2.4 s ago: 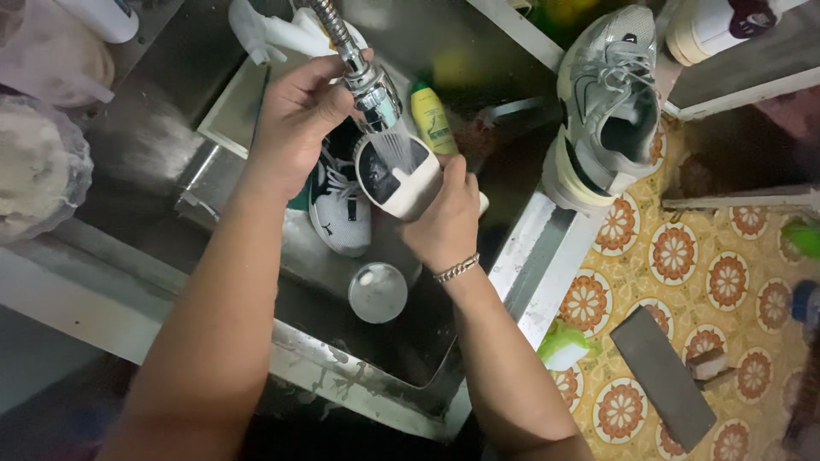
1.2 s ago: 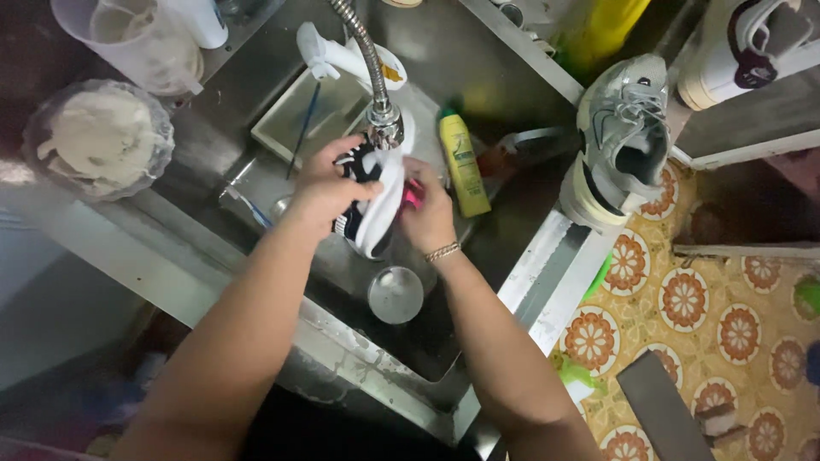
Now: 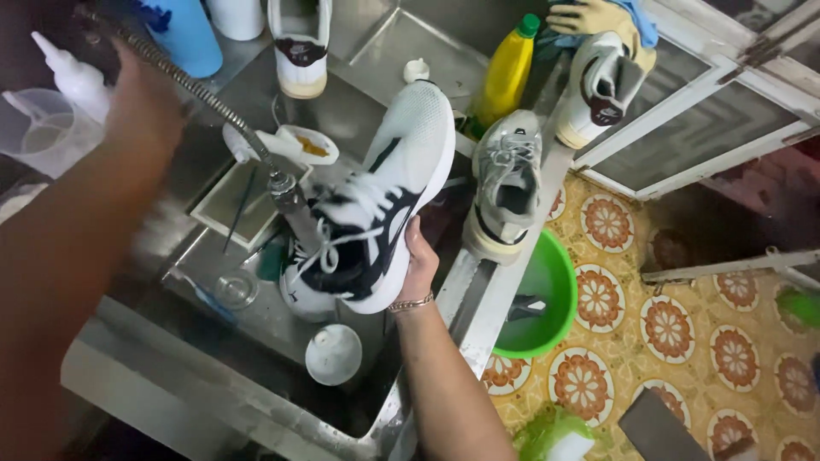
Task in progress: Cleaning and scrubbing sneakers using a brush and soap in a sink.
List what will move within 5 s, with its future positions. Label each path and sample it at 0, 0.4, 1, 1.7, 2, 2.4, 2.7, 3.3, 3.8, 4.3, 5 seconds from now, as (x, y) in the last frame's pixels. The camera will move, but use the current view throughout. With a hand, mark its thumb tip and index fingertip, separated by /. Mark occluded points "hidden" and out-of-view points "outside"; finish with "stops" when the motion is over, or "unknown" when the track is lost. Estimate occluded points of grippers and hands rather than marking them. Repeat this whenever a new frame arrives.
black and white sneaker: (382, 199) (349, 194) (321, 272) (269, 310) (263, 306) (271, 309) (269, 320) (271, 332) (287, 354) (290, 363) (304, 366)
pink scrub brush: hidden hidden hidden (372, 242) (385, 217) hidden hidden hidden (397, 347) (347, 394) (356, 408)
left hand: (178, 103)/(157, 68) (251, 209)/(225, 202) (333, 387)/(259, 296) (276, 388)/(217, 327) (270, 383)/(209, 326) (273, 389)/(223, 331) (278, 385)/(219, 335) (284, 410)/(228, 339) (300, 425)/(256, 356) (305, 428)/(263, 355) (323, 444)/(274, 355)
right hand: (417, 217)/(385, 199) (406, 207)/(365, 203) (353, 292)/(346, 255) (389, 226)/(383, 224) (375, 233)/(396, 226) (395, 229)/(410, 224) (370, 263)/(376, 251) (373, 277)/(388, 268) (370, 364)/(398, 327) (357, 403)/(353, 385) (351, 413)/(372, 410)

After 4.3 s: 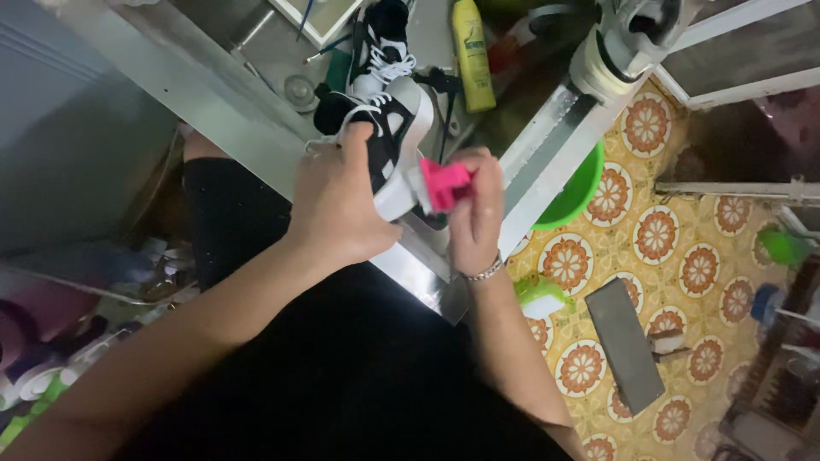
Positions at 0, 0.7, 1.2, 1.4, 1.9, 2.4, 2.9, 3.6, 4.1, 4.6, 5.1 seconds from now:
black and white sneaker: (388, 143) (394, 154) (400, 164) (398, 161) (399, 168) (396, 174) (391, 209) (375, 228) (381, 227) (378, 225) (377, 234)
pink scrub brush: (441, 184) (448, 198) (455, 204) (439, 214) (423, 234) (454, 198) (451, 202) (424, 220) (463, 192) (462, 192) (428, 232)
left hand: (387, 211)/(365, 126) (399, 230)/(367, 136) (398, 234)/(377, 149) (399, 226)/(373, 142) (398, 247)/(364, 150) (398, 255)/(364, 160) (376, 297)/(358, 179) (348, 313)/(341, 191) (346, 320)/(345, 200) (342, 325)/(345, 202) (347, 318)/(352, 206)
right hand: (453, 192)/(451, 176) (447, 198)/(463, 203) (444, 210)/(468, 211) (430, 232)/(448, 227) (425, 265)/(431, 246) (441, 208)/(464, 202) (437, 215)/(459, 214) (411, 246)/(432, 235) (452, 215)/(470, 210) (453, 218)/(474, 212) (419, 259)/(437, 245)

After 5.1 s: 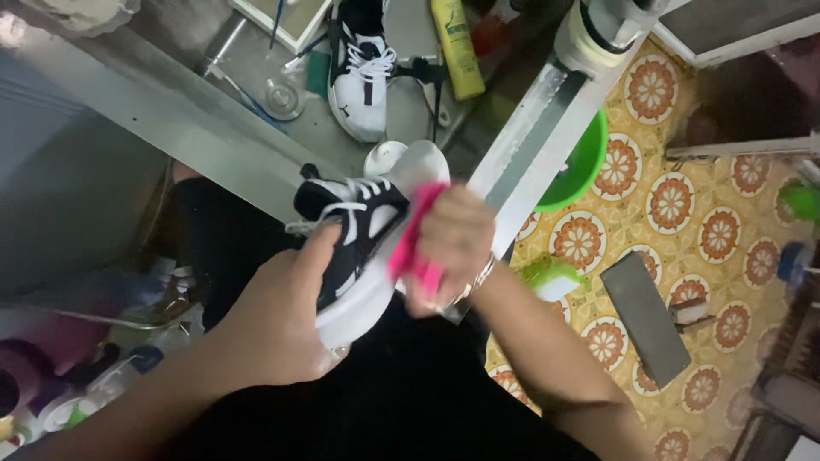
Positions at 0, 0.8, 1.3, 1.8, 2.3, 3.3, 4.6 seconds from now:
black and white sneaker: (365, 243) (309, 215) (299, 210) (310, 200) (340, 193) (381, 219) (377, 227)
pink scrub brush: (415, 237) (417, 49) stops
white brush with dark bristles: hidden hidden (439, 160) (461, 170) (498, 172) (434, 244) (473, 212)
left hand: (343, 331)/(338, 218) (294, 295)/(241, 257) (290, 252)/(251, 233) (279, 196)/(307, 214) (371, 270)/(367, 260) (417, 286)/(421, 224) (416, 300)/(414, 257)
right hand: (409, 265)/(425, 249) (378, 179)/(385, 165) (462, 163)/(459, 153) (445, 201)/(440, 179) (493, 196)/(510, 165) (431, 256)/(440, 233) (468, 221)/(479, 205)

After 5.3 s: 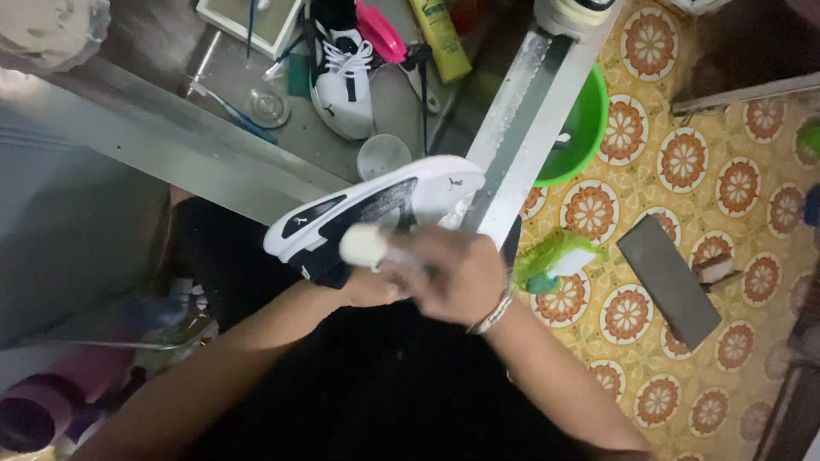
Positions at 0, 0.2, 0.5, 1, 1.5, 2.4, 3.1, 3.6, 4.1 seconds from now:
black and white sneaker: (369, 214) (365, 221) (360, 212) (351, 211) (340, 200) (366, 216) (363, 212) (313, 183) (310, 190)
white brush with dark bristles: (384, 254) (471, 188) (489, 187) (449, 200) (441, 202) (414, 214) (428, 196) hidden hidden
left hand: (409, 291)/(417, 253) (416, 292)/(413, 224) (409, 288)/(408, 217) (398, 282)/(405, 229) (378, 273)/(383, 252) (348, 244)/(374, 216) (332, 247)/(373, 195) (259, 186)/(285, 166) (242, 175)/(302, 161)
right hand: (396, 267)/(394, 241) (464, 195)/(475, 182) (486, 195)/(494, 184) (448, 211)/(458, 202) (441, 213)/(453, 194) (421, 231)/(426, 205) (426, 212)/(435, 192) (408, 175)/(400, 169) (372, 167)/(369, 159)

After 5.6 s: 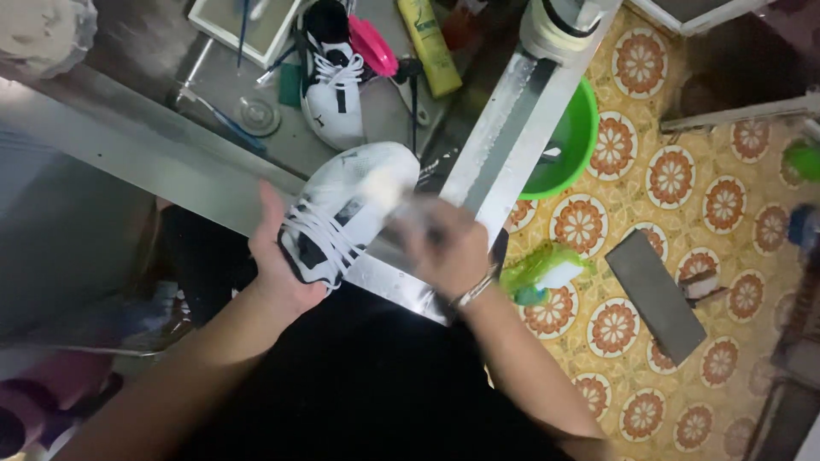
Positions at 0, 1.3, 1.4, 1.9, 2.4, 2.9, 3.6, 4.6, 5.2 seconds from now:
black and white sneaker: (340, 215) (348, 220) (347, 212) (344, 217) (348, 211) (348, 209) (351, 208) (272, 163) (282, 170)
white brush with dark bristles: (395, 197) (415, 207) (444, 174) (426, 195) (392, 230) (439, 182) (418, 195) (387, 116) hidden
left hand: (261, 181)/(352, 180) (329, 196)/(362, 191) (347, 202)/(360, 197) (349, 193)/(366, 182) (348, 186)/(363, 187) (349, 187)/(368, 179) (347, 192)/(368, 183) (234, 200)/(224, 183) (205, 151)/(276, 144)
right hand: (402, 217)/(414, 201) (421, 216)/(432, 201) (428, 200)/(440, 188) (422, 215)/(432, 204) (410, 230)/(418, 209) (438, 199)/(455, 197) (411, 220)/(421, 209) (395, 116)/(415, 108) (395, 129)/(402, 127)

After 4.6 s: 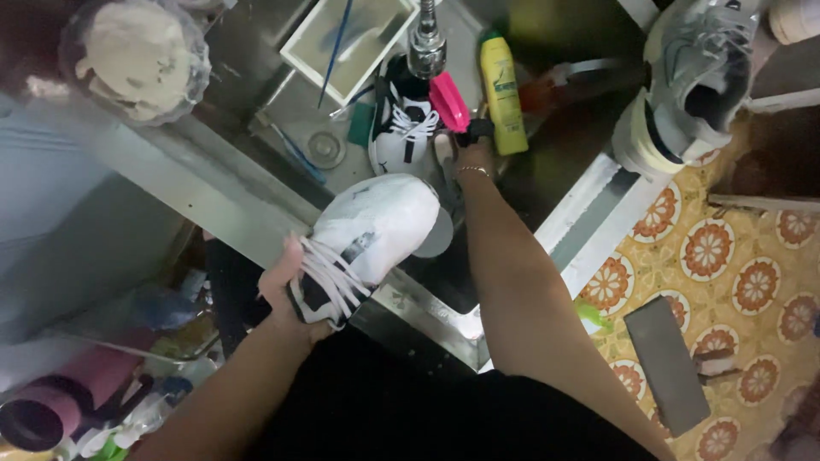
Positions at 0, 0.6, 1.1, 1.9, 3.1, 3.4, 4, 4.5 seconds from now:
black and white sneaker: (359, 246) (370, 259) (370, 266) (382, 270) (430, 306) (432, 312) (434, 315) (438, 314)
orange-handled white brush: hidden hidden hidden hidden (495, 326) (500, 320) (522, 320) (482, 336)
left hand: (322, 288)/(308, 257) (303, 240)/(365, 227) (290, 239)/(378, 223) (305, 247)/(397, 219) (376, 273)/(441, 267) (378, 280)/(443, 269) (380, 280)/(455, 269) (382, 282)/(456, 270)
right hand: (454, 158)/(474, 151) (448, 166)/(455, 164) (450, 163)/(464, 157) (443, 245)/(441, 231) (499, 336)/(503, 319) (496, 326)/(504, 315) (505, 331)/(514, 324) (484, 342)/(493, 327)

